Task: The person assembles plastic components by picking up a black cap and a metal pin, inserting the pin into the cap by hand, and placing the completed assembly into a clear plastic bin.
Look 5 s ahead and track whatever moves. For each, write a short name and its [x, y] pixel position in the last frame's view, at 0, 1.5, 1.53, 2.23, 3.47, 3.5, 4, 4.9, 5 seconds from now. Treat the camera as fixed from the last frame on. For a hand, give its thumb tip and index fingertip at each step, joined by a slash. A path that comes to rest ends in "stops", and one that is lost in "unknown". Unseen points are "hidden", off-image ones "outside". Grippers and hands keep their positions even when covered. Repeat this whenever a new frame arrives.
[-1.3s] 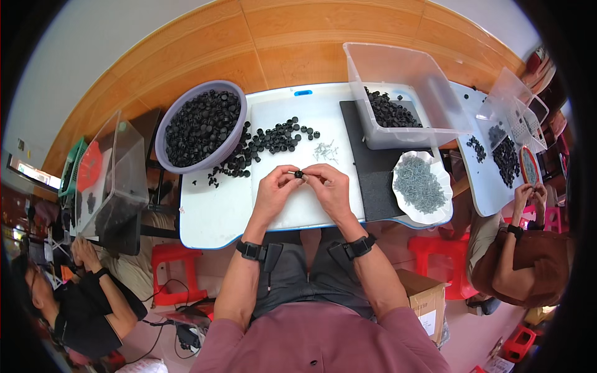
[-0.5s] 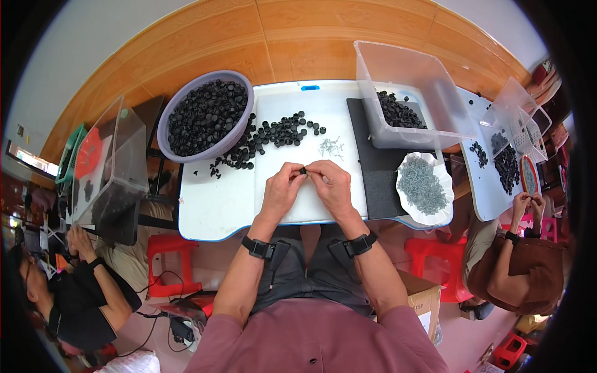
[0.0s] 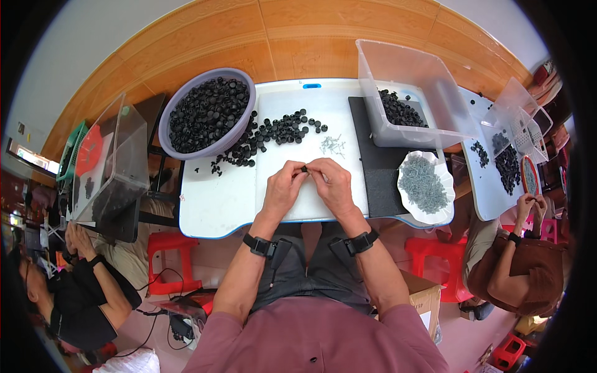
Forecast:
black plastic cap: hidden hidden hidden hidden hidden hidden [261, 144] [295, 160] [301, 166]
left hand: [304, 174]/[301, 166] [307, 172]/[304, 164] [307, 172]/[304, 163] [305, 169]/[306, 163] [251, 148]/[249, 137] [261, 153]/[260, 142] [266, 152]/[264, 145] [300, 167]/[296, 158] [304, 172]/[301, 163]
right hand: [313, 169]/[311, 166] [313, 170]/[311, 163] [313, 170]/[311, 163] [313, 168]/[311, 161] [313, 166]/[311, 161] [313, 166]/[311, 161] [313, 166]/[311, 162] [342, 152]/[340, 149] [348, 145]/[348, 144]

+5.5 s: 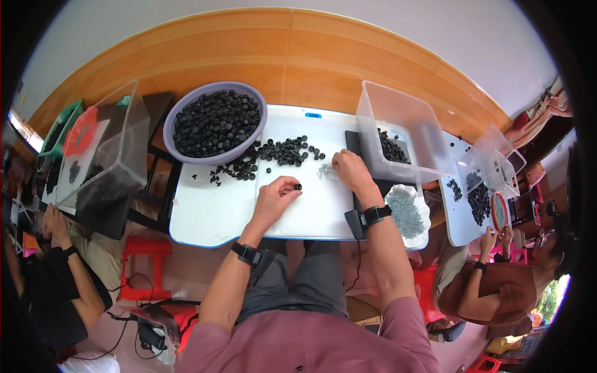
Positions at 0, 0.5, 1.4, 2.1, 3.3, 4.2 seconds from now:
small metal pin: hidden [321, 169] [307, 185] [303, 185] [299, 189] [297, 188]
right hand: [339, 164]/[336, 164] [326, 172]/[324, 169] [308, 187]/[308, 184] [306, 187]/[305, 182] [303, 190]/[302, 185] [300, 194]/[301, 187]

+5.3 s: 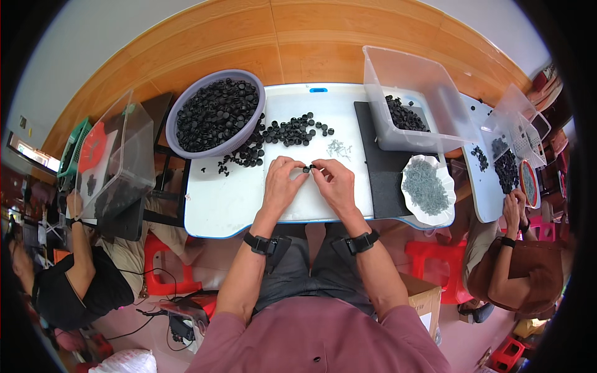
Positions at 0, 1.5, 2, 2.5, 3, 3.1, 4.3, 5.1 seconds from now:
left hand: [304, 177]/[300, 164] [307, 176]/[303, 165] [307, 175]/[303, 165] [307, 176]/[303, 167] [306, 176]/[302, 168] [306, 177]/[302, 169] [304, 172]/[305, 167] [232, 113]/[219, 95]

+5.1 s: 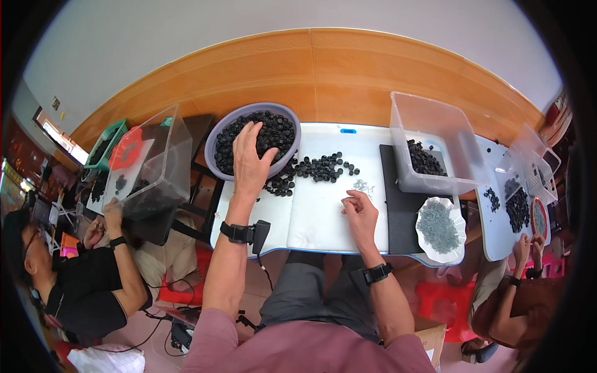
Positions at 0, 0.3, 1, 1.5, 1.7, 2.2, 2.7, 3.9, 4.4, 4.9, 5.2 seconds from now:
small black plastic insert: hidden hidden hidden hidden hidden [323, 193] [331, 201] [335, 202] stops
left hand: [271, 146]/[262, 128] [313, 185]/[312, 176] [322, 186]/[321, 175] [320, 181]/[322, 172] [316, 182]/[317, 175] [325, 197]/[325, 190] [332, 206]/[331, 198] stops
right hand: [346, 203]/[347, 194] [347, 202]/[347, 196] [343, 202]/[343, 198] [343, 202]/[343, 198] [343, 203]/[343, 198] [351, 199]/[350, 195] [382, 191]/[381, 189] [348, 196]/[348, 195] [341, 200]/[340, 197] stops

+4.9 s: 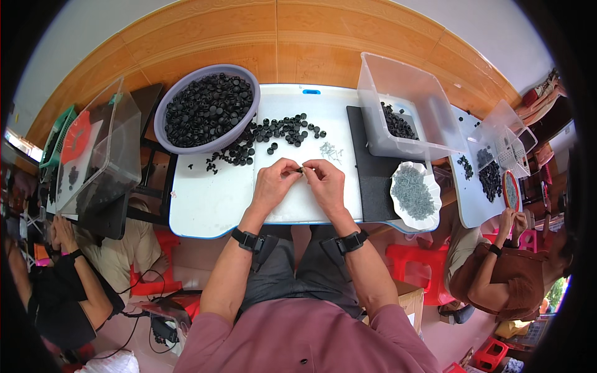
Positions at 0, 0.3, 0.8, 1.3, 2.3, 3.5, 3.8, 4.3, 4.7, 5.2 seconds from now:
black plastic cap: [270, 151] [270, 151] [270, 151] [270, 151] [270, 151] [278, 160] [294, 164] [298, 168] stops
left hand: [299, 174]/[296, 167] [299, 174]/[296, 168] [298, 173]/[297, 167] [297, 172]/[297, 166] [299, 170]/[297, 163] [279, 167]/[271, 159] [295, 170]/[290, 161] [299, 174]/[293, 165] stops

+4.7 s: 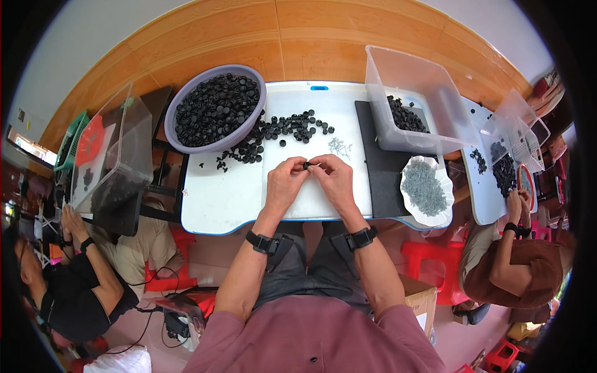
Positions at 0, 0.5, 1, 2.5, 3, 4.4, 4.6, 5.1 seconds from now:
left hand: [308, 170]/[303, 161] [307, 171]/[304, 163] [309, 171]/[304, 162] [307, 173]/[303, 165] [307, 173]/[303, 166] [306, 171]/[307, 166] [307, 171]/[305, 165] [244, 108]/[241, 94]
right hand: [312, 167]/[312, 162] [315, 167]/[315, 162] [313, 168]/[314, 164] [314, 168]/[312, 165] [313, 169]/[312, 165] [323, 163]/[323, 153] [323, 164]/[325, 155] [328, 157]/[329, 152]

